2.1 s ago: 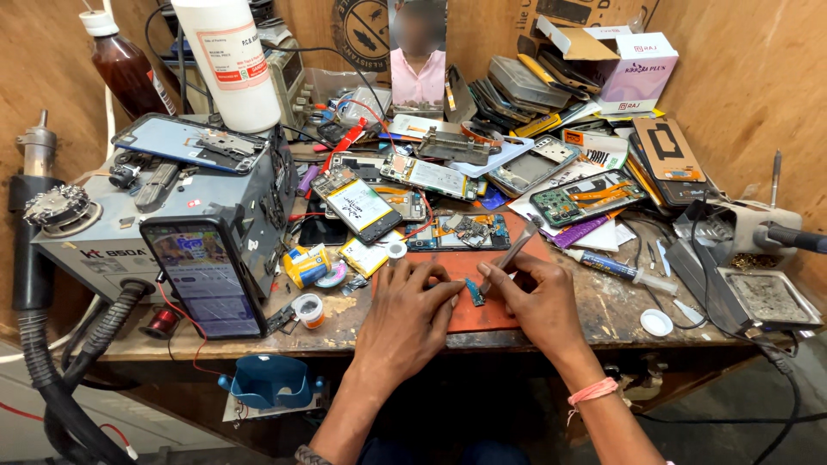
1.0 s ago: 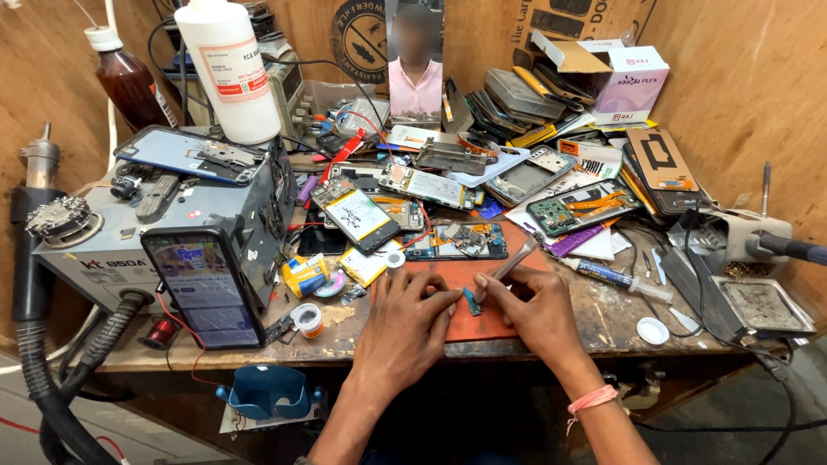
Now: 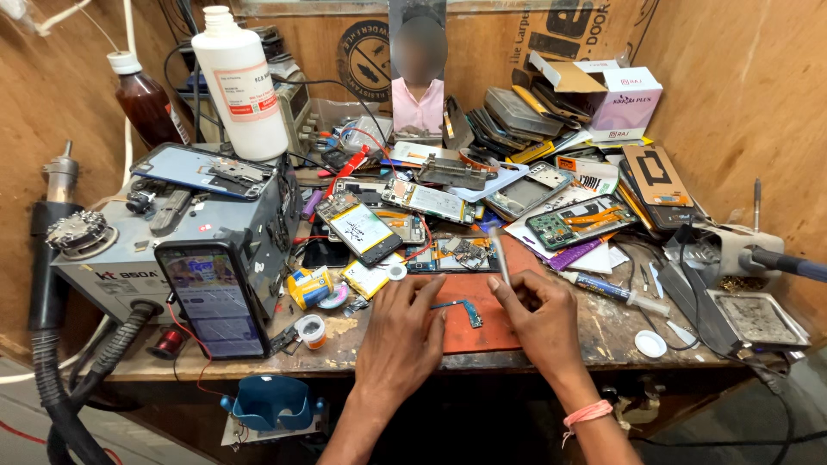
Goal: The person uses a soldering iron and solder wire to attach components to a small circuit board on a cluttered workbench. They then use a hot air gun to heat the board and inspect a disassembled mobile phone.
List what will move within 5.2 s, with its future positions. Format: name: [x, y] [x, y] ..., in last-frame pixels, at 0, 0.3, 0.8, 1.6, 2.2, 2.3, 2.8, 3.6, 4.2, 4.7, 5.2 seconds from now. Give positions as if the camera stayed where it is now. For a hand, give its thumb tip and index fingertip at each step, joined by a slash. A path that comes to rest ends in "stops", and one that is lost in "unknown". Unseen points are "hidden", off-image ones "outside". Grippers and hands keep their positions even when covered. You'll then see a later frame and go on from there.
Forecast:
small blue circuit board: [469, 311] [466, 314] [466, 278] [487, 287] [478, 280] hidden hidden hidden hidden hidden hidden
metal tweezers: [501, 261] [530, 267] stops
opened phone with yellow-edged white battery: [360, 230] [360, 230] [360, 230] [360, 230] [360, 230] [360, 230] [360, 230] [360, 230] [360, 230] [342, 246] [335, 255]
left hand: [441, 315]/[439, 280] [439, 310]/[433, 307] [436, 296]/[436, 277] [457, 299]/[458, 292] [448, 286]/[449, 280] [409, 247]/[409, 240] [350, 193]/[342, 186] [426, 224]/[435, 225] [425, 212]/[431, 216] [423, 240]/[436, 237] [423, 223]/[435, 217]
right hand: [492, 281]/[500, 297] [524, 270]/[530, 259] [524, 279]/[530, 258] [537, 275]/[546, 254] stops

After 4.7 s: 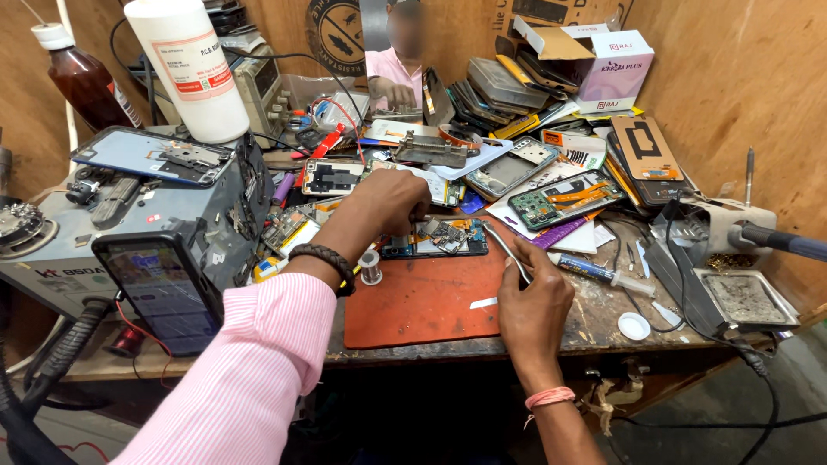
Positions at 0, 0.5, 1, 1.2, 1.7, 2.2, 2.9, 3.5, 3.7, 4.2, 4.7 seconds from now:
small green circuit board: hidden hidden hidden hidden [431, 294] [435, 298] [435, 305] [436, 306] [440, 307] [434, 314] [441, 305]
opened phone with yellow-edged white battery: [301, 236] [297, 246] [313, 259] stops
left hand: [398, 225]/[412, 221] [397, 207]/[410, 201] [453, 210]/[458, 206] [450, 266]/[447, 264] [414, 284]/[415, 277] [415, 302]/[422, 267] [432, 318]/[429, 291] [427, 317]/[428, 292] [424, 318]/[431, 301] [431, 319]/[432, 301] [429, 305]/[426, 300]
right hand: [512, 261]/[519, 240] [511, 262]/[518, 240] [510, 262]/[519, 241] [506, 264]/[521, 241] [504, 258]/[510, 252] [512, 266]/[517, 246] [508, 267]/[512, 255] stops

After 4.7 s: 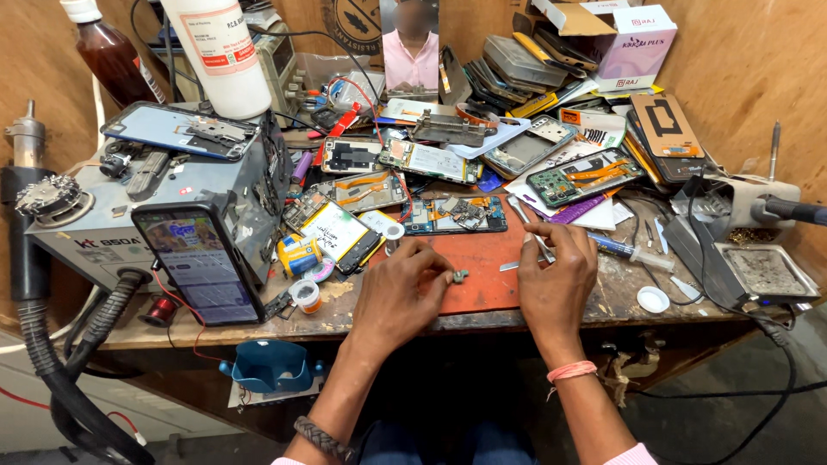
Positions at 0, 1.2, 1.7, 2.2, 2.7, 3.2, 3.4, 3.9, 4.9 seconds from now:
blue soldering iron: [804, 212] [804, 212] [804, 212] outside [822, 287] [808, 292] [791, 303] [821, 264] [793, 232]
left hand: [447, 276]/[444, 272] [456, 279]/[442, 261] [444, 284]/[442, 255] [442, 284]/[441, 261] stops
right hand: [532, 239]/[531, 230] [530, 237]/[530, 230] [644, 228]/[673, 239] outside/[822, 215] [808, 275]/[811, 266] [764, 261]/[782, 253] [749, 262]/[765, 253] [762, 249]/[776, 248] [778, 237]/[769, 256]

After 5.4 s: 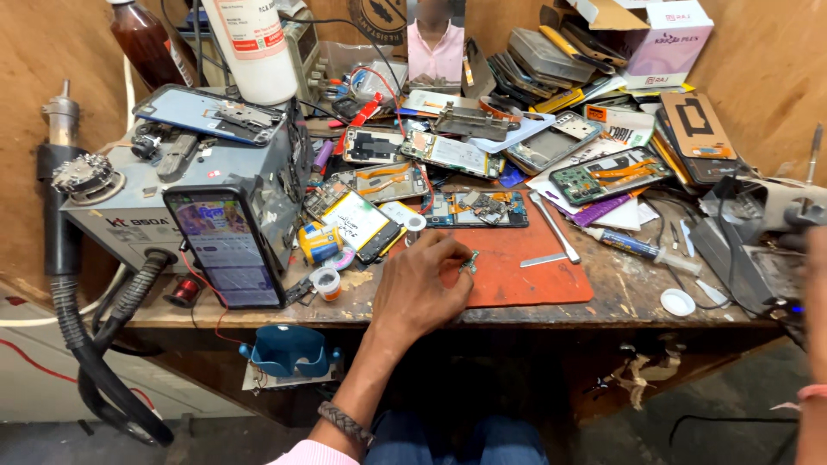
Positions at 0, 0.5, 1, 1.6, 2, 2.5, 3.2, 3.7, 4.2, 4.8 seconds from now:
blue soldering iron: [808, 221] outside [804, 300] [702, 300] [619, 279] [606, 277] [598, 274] [593, 274] [594, 275] [658, 286]
left hand: [465, 272]/[465, 257] [463, 270]/[465, 254] [464, 266]/[470, 253] [467, 276]/[472, 245] [466, 278]/[472, 234] [466, 276]/[470, 237] [465, 275]/[471, 234] [466, 275]/[471, 239] [466, 276]/[470, 243] [476, 273]/[474, 249]
right hand: [788, 255]/[794, 252] [810, 258]/[818, 247] [814, 283]/[786, 281] [641, 257]/[620, 242] [546, 248]/[539, 238] [530, 264]/[534, 266] [526, 264]/[529, 269] [520, 266]/[523, 271] [515, 269]/[521, 271] [646, 224]/[611, 210]

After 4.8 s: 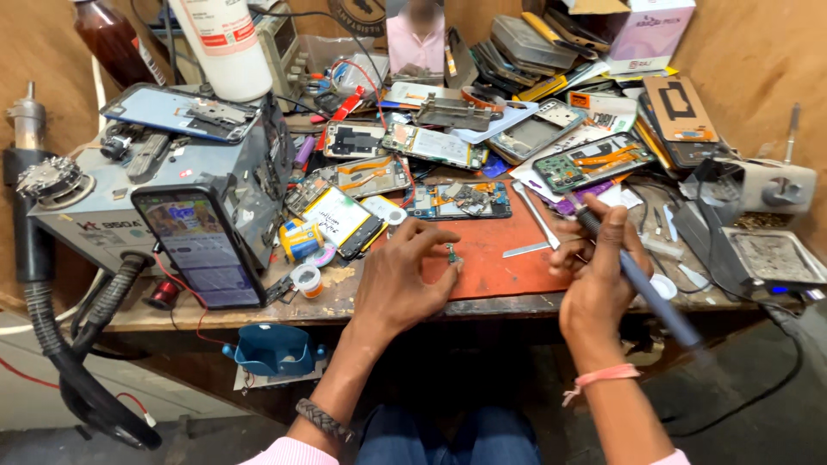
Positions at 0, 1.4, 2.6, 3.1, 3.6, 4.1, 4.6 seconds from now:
blue soldering iron: [636, 275] [540, 281] [543, 284] [550, 294] [566, 281] [572, 282] [574, 282]
flux syringe with blue label: [650, 243] [450, 185] [463, 177] [473, 198] [449, 191] [434, 192] [435, 194]
left hand: [458, 267]/[455, 242] [464, 222]/[400, 139] [489, 210]/[425, 135] [487, 199]/[435, 140] [452, 183]/[414, 140] [437, 182]/[403, 139] [438, 183]/[409, 141]
right hand: [624, 213]/[591, 199] [507, 226]/[534, 218] [484, 257]/[501, 225] [491, 252]/[502, 226] [525, 223]/[516, 220] [528, 223]/[517, 223] [532, 220]/[516, 224]

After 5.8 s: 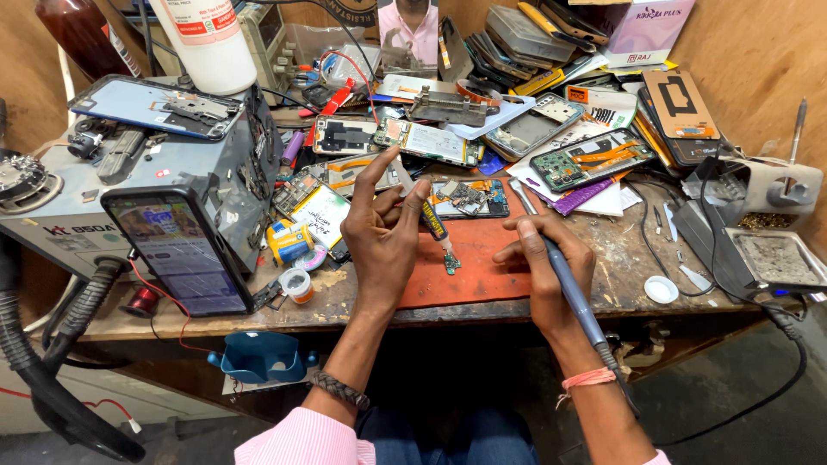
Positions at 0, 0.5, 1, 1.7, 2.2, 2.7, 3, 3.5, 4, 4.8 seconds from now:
blue soldering iron: [569, 284] [569, 284] [570, 283] [588, 290] [548, 307] [562, 303] [563, 300] [558, 301] [560, 299] [584, 283]
flux syringe with blue label: [424, 207] [424, 208] [423, 201] [456, 168] [482, 169] [579, 217] [638, 255] [627, 220] [669, 253] [669, 253]
left hand: [425, 187]/[395, 149] [426, 187]/[396, 150] [423, 185]/[387, 145] [436, 159]/[375, 137] [479, 160]/[454, 154] [563, 213]/[589, 206] [593, 233]/[617, 232] [567, 226]/[580, 220] [532, 206]/[540, 191] [446, 268]/[445, 228]
right hand: [526, 221]/[508, 226] [526, 223]/[507, 228] [530, 220]/[509, 225] [594, 217]/[592, 210] [547, 233]/[567, 214] [568, 236]/[582, 223] [573, 234]/[588, 227] [570, 235]/[587, 228] [573, 222]/[590, 213] [518, 244]/[513, 236]

